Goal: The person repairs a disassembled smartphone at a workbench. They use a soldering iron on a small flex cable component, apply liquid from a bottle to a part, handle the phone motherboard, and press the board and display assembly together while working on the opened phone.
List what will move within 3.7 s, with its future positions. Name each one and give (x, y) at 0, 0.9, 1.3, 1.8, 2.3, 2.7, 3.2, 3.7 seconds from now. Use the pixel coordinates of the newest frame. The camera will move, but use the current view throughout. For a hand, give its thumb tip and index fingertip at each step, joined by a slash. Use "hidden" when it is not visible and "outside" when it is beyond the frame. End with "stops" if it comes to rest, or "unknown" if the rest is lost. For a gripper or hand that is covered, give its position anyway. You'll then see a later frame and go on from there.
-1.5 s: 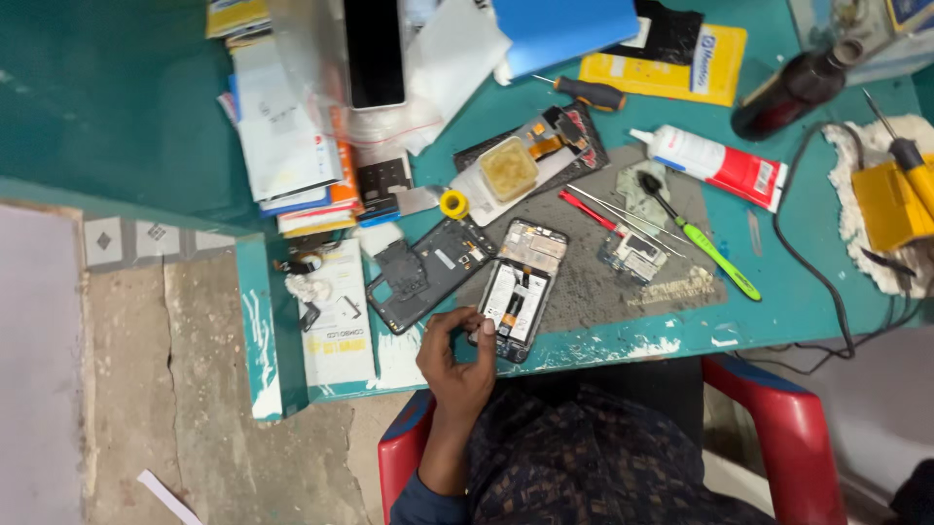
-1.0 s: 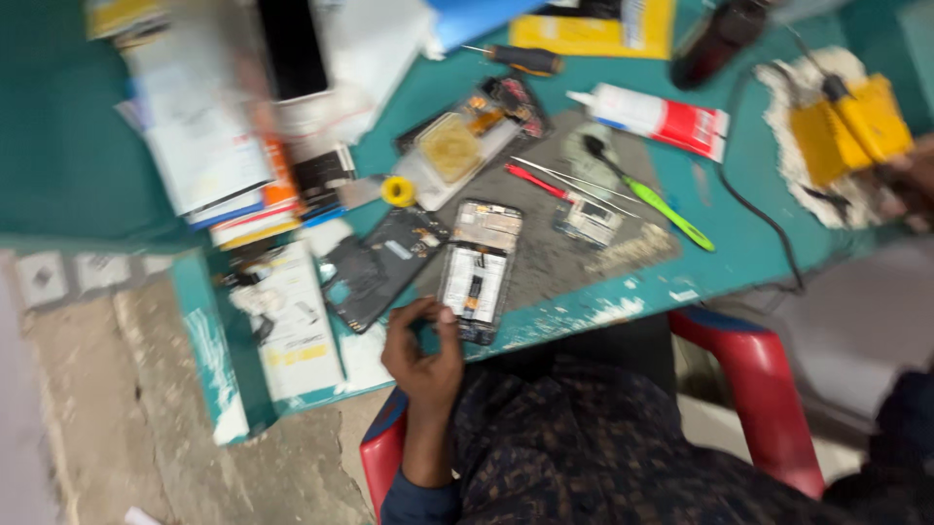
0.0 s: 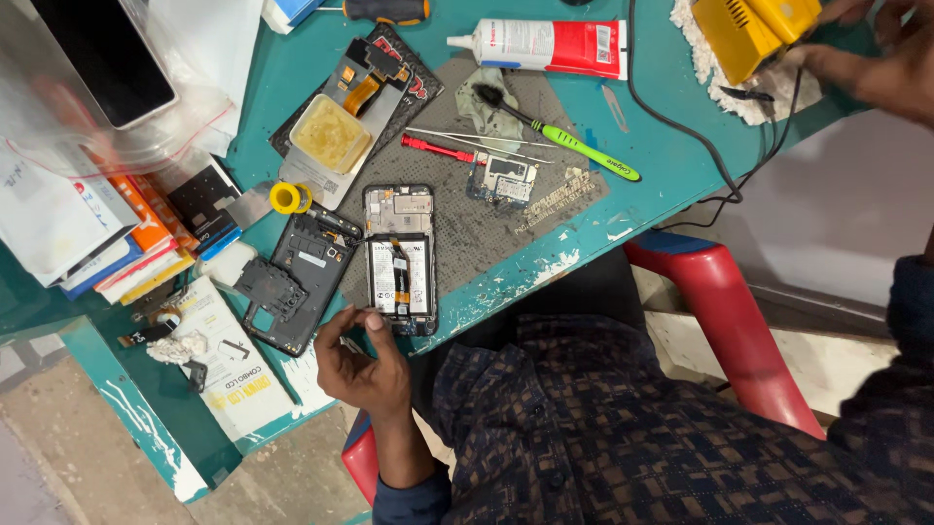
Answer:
opened phone chassis with battery: (400, 260) (406, 253) (409, 250) (421, 257) (415, 254) (415, 254) (415, 258) (405, 260)
blue phone motherboard: (504, 181) (504, 181) (504, 181) (504, 179) (469, 263) (485, 280) (492, 210) (508, 262)
left hand: (369, 314)/(348, 309) (397, 310)/(364, 302) (438, 300)/(371, 280) (435, 305)/(373, 260) (463, 287)/(452, 273) (475, 291)/(463, 275) (446, 295)/(380, 254) (353, 286)/(342, 283)
right hand: (781, 69)/(794, 33) (633, 196)/(621, 151) (505, 247)/(511, 216) (530, 209)/(538, 176) (502, 302)/(488, 293) (526, 312)/(502, 281) (541, 246)/(509, 204) (542, 301)/(525, 252)

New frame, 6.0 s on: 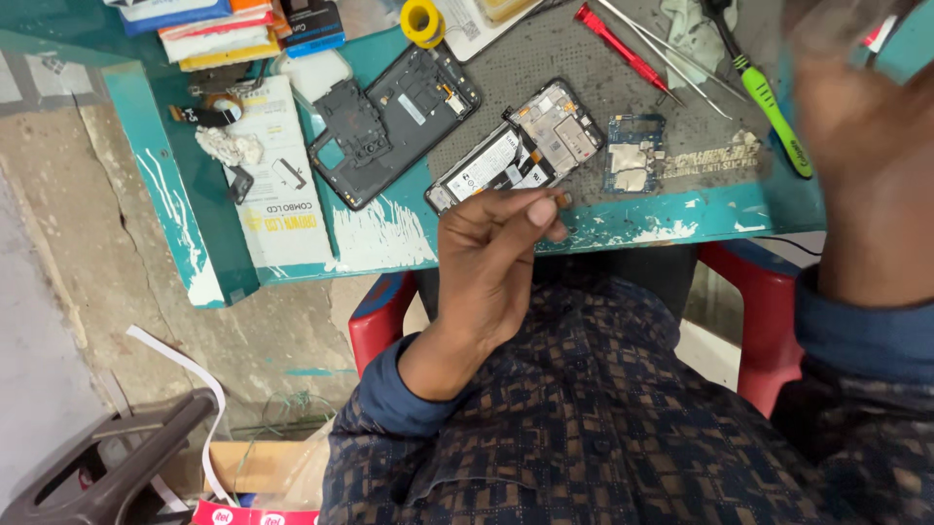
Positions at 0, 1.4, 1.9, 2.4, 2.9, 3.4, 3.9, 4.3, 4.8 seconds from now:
green and black toothbrush: (756, 83) (756, 83) (756, 83) (685, 144) (732, 133) (579, 192) (590, 192) (612, 221) (808, 82)
small camera module with flex: (559, 200) (537, 215) (534, 211) (536, 190) (534, 187) (540, 187) (546, 188) (524, 180) (595, 223)
left hand: (537, 212)/(539, 201) (516, 222)/(520, 216) (513, 219)/(517, 216) (522, 201)/(523, 199) (519, 202)/(522, 198) (531, 194)/(527, 189) (541, 206)/(530, 203) (505, 199)/(498, 197) (579, 237)/(578, 223)

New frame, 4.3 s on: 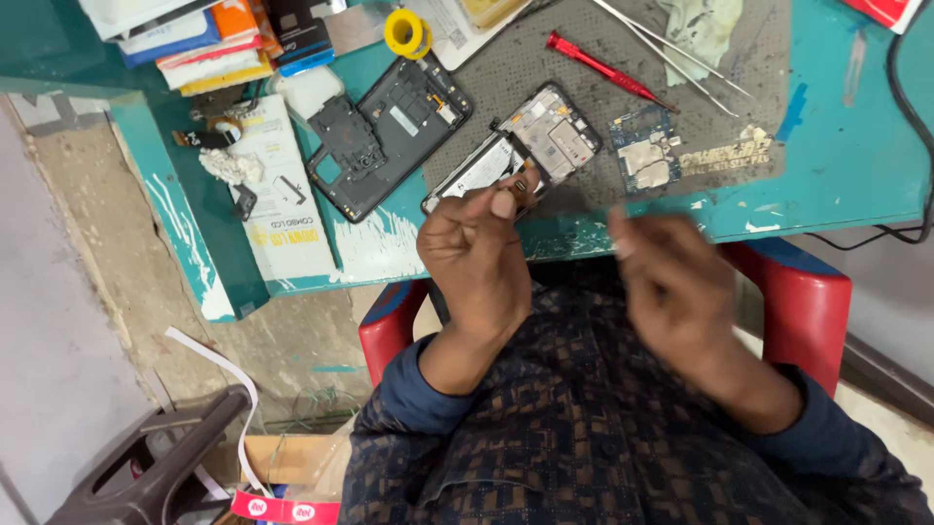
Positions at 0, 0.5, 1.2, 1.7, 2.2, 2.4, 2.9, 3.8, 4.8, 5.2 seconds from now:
blue phone motherboard: (645, 149) (645, 149) (652, 152) (651, 147) (600, 165) (576, 194) (520, 249) (542, 254) (643, 188) (708, 167)
green and black toothbrush: (613, 226) (824, 70) stops
small camera module with flex: (518, 188) (596, 227) (744, 152) (750, 150) (776, 139) (751, 184) (609, 232) (608, 241) hidden hidden
left hand: (504, 205)/(495, 204) (583, 240)/(581, 226) (647, 192)/(625, 113) (643, 184)/(635, 118) (592, 183)/(593, 138) (588, 211)/(563, 155) (555, 239)/(552, 200) (584, 257)/(547, 236) (574, 238)/(521, 156) (391, 122)/(327, 114)
right hand: (629, 240)/(614, 206) (693, 183)/(709, 158) (741, 157)/(750, 161) (742, 160)/(761, 151) (769, 150)/(780, 140) (742, 186)/(758, 178) (612, 244)/(617, 227) (616, 252)/(620, 228) (710, 196)/(755, 166) (776, 175)/(806, 148)

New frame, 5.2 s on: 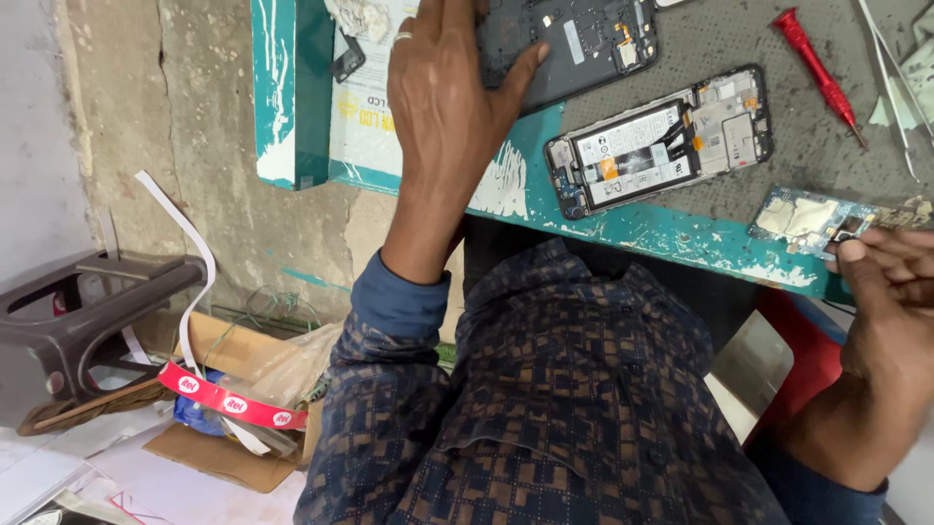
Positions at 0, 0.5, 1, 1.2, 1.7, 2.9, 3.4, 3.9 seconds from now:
blue phone motherboard: (811, 223) (809, 223) (812, 222) (810, 221) (781, 209) (789, 203) stops
black plastic motherboard cover: (496, 17) (432, 37) (460, 56) hidden hidden (480, 45) stops
small square camera module: (628, 52) (628, 52) (628, 52) (628, 52) (628, 52) (573, 134) (668, 223) (718, 226)
left hand: (537, 43)/(481, 3) (408, 17)/(406, 24) (471, 37)/(453, 11) (540, 26)/(540, 8) (547, 30)/(540, 15) (557, 140)/(560, 126) (648, 233)/(648, 213) (689, 236)/(689, 182)
right hand: (853, 255)/(894, 241) (852, 249)/(874, 233) (855, 248)/(887, 237) (851, 247)/(886, 239) (828, 229)/(868, 223) (828, 221)/(858, 216) unknown

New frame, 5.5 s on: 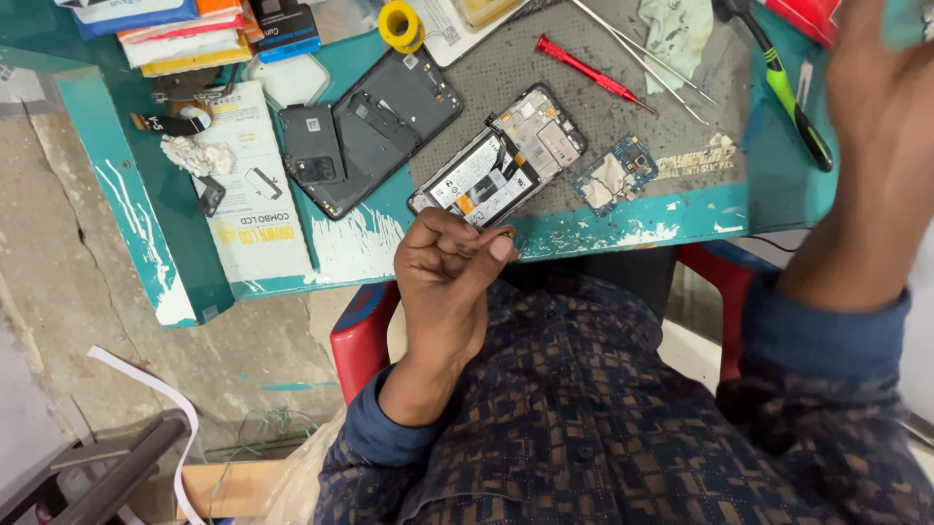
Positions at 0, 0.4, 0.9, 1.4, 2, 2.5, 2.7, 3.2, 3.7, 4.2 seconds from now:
blue phone motherboard: (616, 175) (616, 175) (616, 175) (616, 175) (616, 175) (616, 175) (617, 176) (625, 180) (575, 190) (576, 204)
green and black toothbrush: (779, 85) (788, 102) (577, 232) (593, 241) (772, 93) stops
small square camera module: (508, 233) (517, 216) (510, 206) (540, 204) (607, 249) (619, 242) (690, 182) (720, 147) (739, 142) (703, 181)
left hand: (500, 245)/(471, 238) (510, 232)/(474, 229) (498, 220)/(457, 230) (532, 216)/(488, 217) (599, 258)/(578, 229) (621, 249)/(604, 207) (606, 217)/(584, 165) (613, 200)/(618, 172) (582, 195)/(573, 191) (589, 206)/(568, 177)
right hand: (819, 45)/(836, 0) (751, 152)/(763, 126) (596, 237)/(582, 233) (609, 248)/(593, 236) (649, 236)/(650, 224) (626, 243)/(634, 237) (698, 181)/(701, 175) (725, 147)/(731, 135) (742, 144)/(745, 139) (704, 176)/(712, 174)

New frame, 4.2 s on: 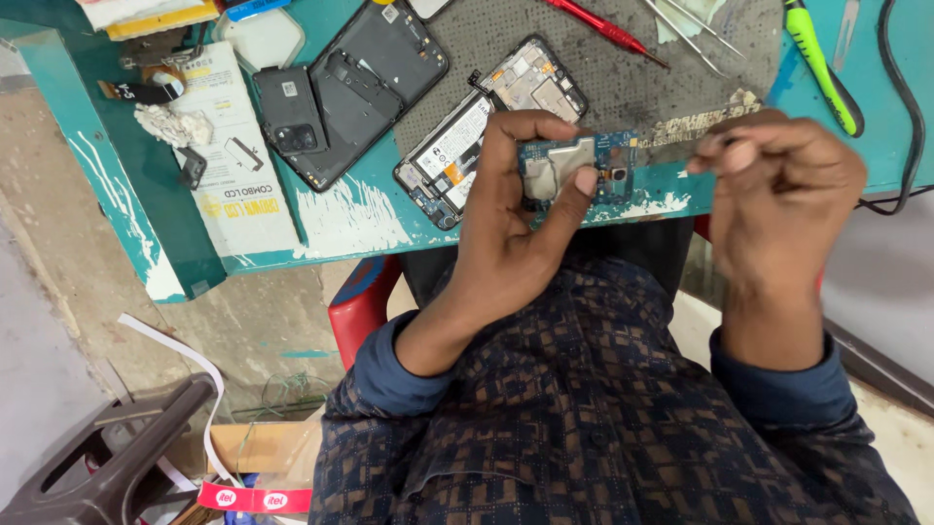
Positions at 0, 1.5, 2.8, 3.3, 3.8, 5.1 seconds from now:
blue phone motherboard: (578, 171) (581, 194) (641, 148) stops
small square camera module: (730, 141) (615, 194) hidden hidden hidden hidden
tiny flex cable component: (428, 51) (428, 51) hidden (554, 144) (577, 153) (555, 169)
left hand: (595, 173)/(571, 139) (595, 195)/(561, 182) (401, 56)/(393, 46) (537, 161)/(534, 124) (547, 165)/(521, 155) (535, 177)/(506, 171)
right hand: (731, 136)/(739, 133) (630, 195)/(660, 160) unknown

